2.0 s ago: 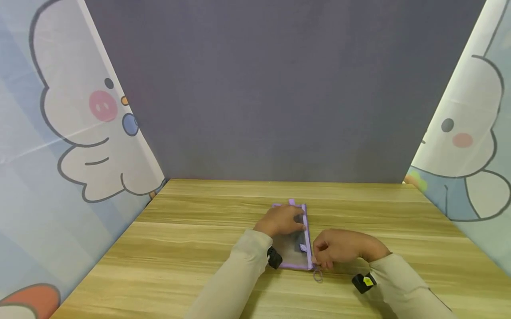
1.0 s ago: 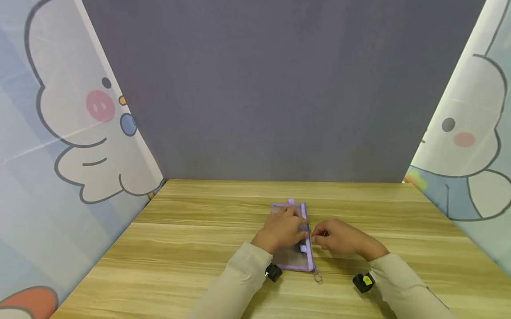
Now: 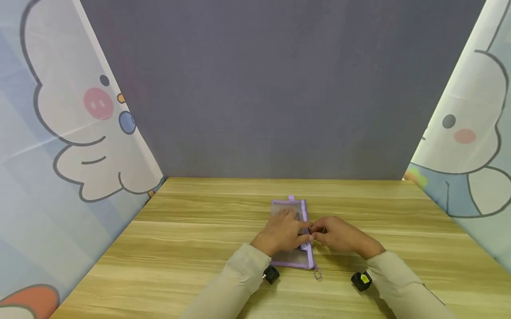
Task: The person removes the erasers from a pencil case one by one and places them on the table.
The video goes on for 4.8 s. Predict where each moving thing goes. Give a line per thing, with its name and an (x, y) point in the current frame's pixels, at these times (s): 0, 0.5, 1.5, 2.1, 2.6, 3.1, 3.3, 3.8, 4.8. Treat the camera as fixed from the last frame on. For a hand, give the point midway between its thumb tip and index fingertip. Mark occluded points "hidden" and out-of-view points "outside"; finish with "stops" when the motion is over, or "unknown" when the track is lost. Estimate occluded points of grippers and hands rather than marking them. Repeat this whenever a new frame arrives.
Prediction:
left hand: (315, 235) (311, 235) (303, 230) (303, 226) (301, 225) (298, 224) (298, 223) (297, 223) (292, 220)

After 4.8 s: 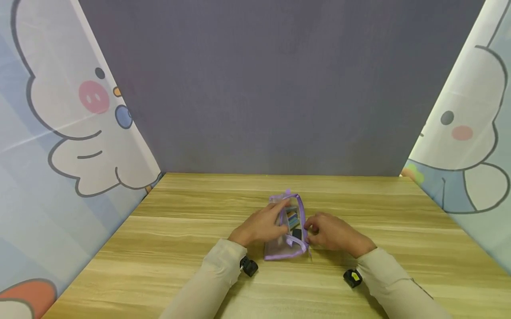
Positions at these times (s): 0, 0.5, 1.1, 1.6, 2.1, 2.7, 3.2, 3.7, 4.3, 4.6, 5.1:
left hand: (290, 216) (289, 216) (288, 216) (284, 217) (285, 215) (290, 223) stops

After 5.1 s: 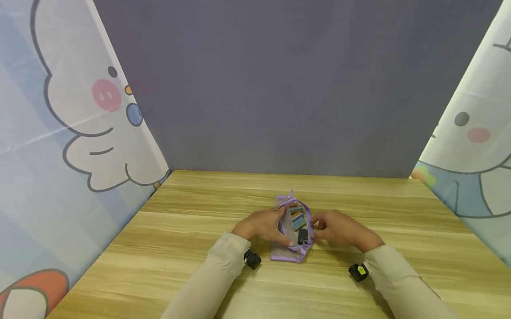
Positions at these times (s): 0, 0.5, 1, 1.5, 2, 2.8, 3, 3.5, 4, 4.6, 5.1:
right hand: (313, 234) (310, 228) (308, 225) (304, 223) (303, 230) (302, 237) (301, 237) (301, 237) (302, 239) (304, 243) (303, 244)

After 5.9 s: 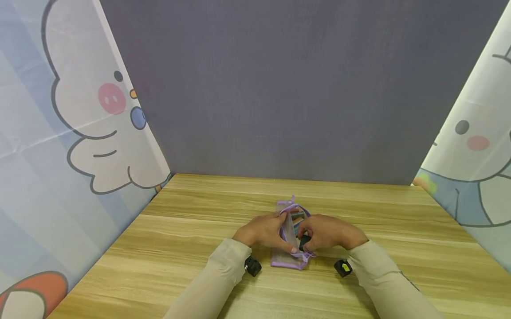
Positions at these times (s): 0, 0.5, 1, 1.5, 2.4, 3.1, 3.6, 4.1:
black eraser: (304, 241) (304, 239) (305, 234) (306, 230) (310, 225) (311, 221) (316, 219) (322, 216)
right hand: (304, 249) (304, 245) (306, 240) (306, 236) (309, 230) (310, 227) (314, 225) (321, 220)

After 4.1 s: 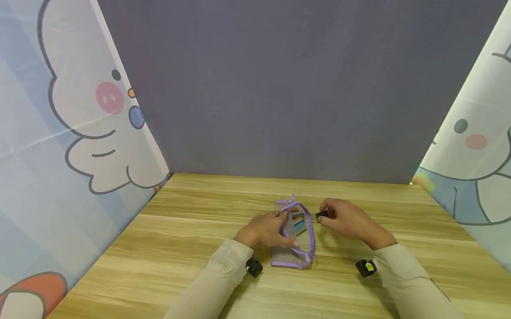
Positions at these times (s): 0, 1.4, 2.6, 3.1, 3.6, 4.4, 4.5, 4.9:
black eraser: (322, 215) (342, 207) (351, 210) (353, 212) (354, 215) stops
right hand: (322, 220) (342, 211) (351, 214) (354, 217) (356, 218) stops

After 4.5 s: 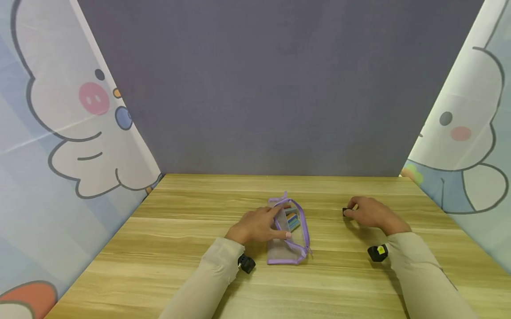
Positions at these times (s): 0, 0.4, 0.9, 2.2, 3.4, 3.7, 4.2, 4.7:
right hand: (350, 215) (351, 215) (354, 215) (353, 208) (340, 209) (336, 210) (329, 214) (319, 217)

